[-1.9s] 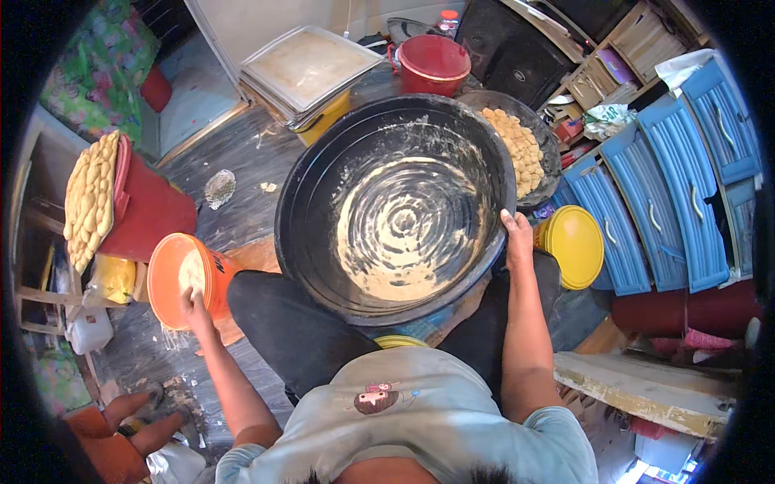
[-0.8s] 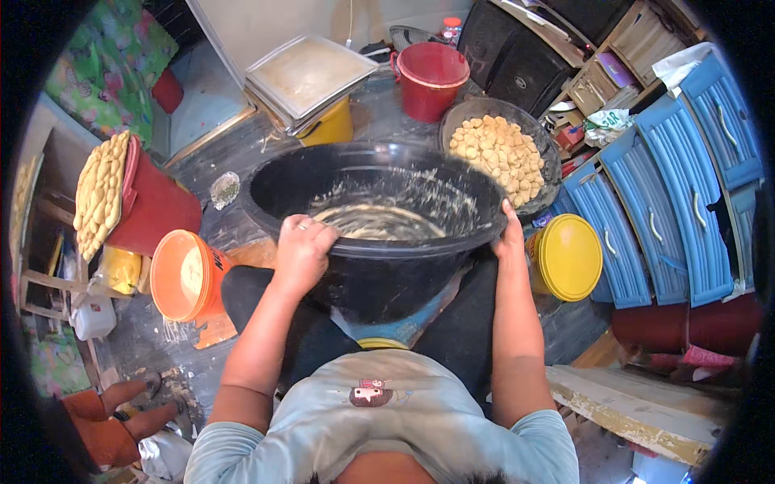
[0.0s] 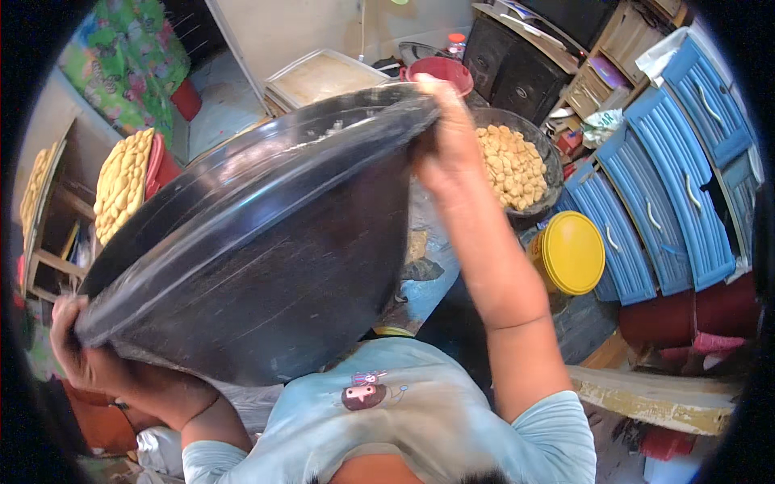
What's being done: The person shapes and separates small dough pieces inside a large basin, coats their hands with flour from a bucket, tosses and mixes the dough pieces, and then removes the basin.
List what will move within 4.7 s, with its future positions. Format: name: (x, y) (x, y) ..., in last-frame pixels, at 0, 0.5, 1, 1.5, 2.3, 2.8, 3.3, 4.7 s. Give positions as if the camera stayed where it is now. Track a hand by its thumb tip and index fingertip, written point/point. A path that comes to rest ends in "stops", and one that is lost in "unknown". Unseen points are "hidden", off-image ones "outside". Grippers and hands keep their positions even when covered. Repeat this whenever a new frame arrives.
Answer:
large black plastic basin: (260, 242) (184, 321) (207, 331) (206, 401) (210, 416) (211, 405) (218, 373) (249, 305)
orange flour bucket: (204, 259) (204, 259) (204, 259) (204, 259) (213, 274) (295, 227) (294, 184) (294, 184)
left hand: (84, 315)/(69, 304) (139, 470)/(115, 471) (164, 460)/(147, 444) (170, 459)/(158, 449) (176, 423)/(172, 419) (194, 415)/(192, 411) (192, 399)/(192, 396) (226, 426)/(229, 422)
right hand: (423, 77)/(408, 78) (191, 291)/(198, 225) (196, 392)/(176, 322) (206, 279)/(208, 271) (243, 270)/(247, 258) (324, 250)/(331, 241) (257, 230)/(260, 226) (291, 291)/(279, 245)

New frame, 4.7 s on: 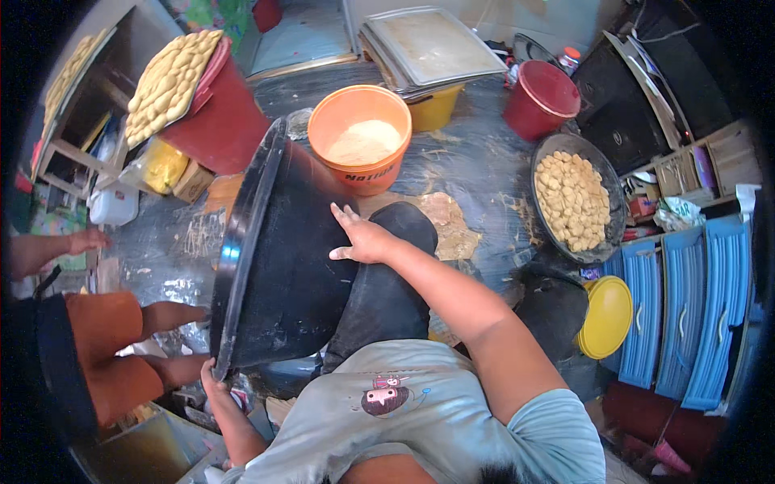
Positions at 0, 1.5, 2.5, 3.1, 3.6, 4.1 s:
large black plastic basin: (281, 254) (231, 240) (157, 243) stops
left hand: (213, 359)/(218, 355) (286, 306)/(271, 274) (284, 259)/(280, 250) (452, 294)/(464, 279) (451, 293)/(463, 282) (437, 301)/(449, 290)
right hand: (333, 258)/(335, 203) (485, 298)/(492, 281) (472, 296)/(478, 277) (469, 280)/(474, 267) (464, 290)/(472, 273) (452, 296)/(458, 278)

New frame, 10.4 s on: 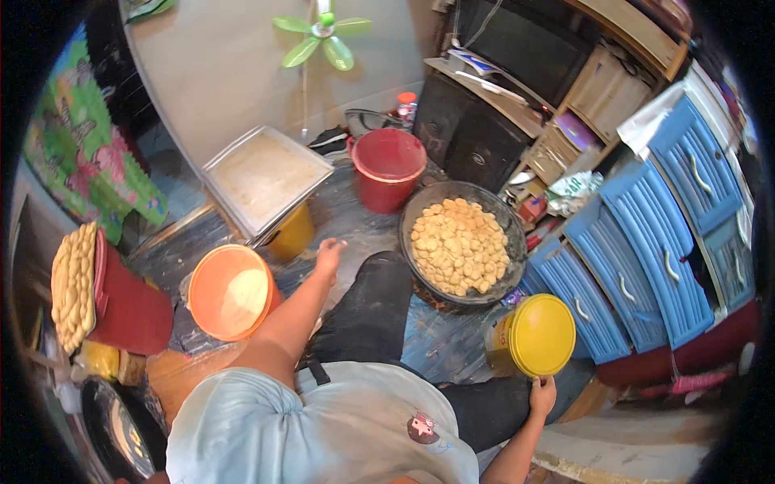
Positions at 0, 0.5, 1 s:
left hand: (344, 244)/(336, 239) (296, 250)/(297, 252) (366, 173)/(368, 180)
right hand: (538, 379)/(541, 380) (542, 377)/(545, 379) (531, 360)/(536, 360)

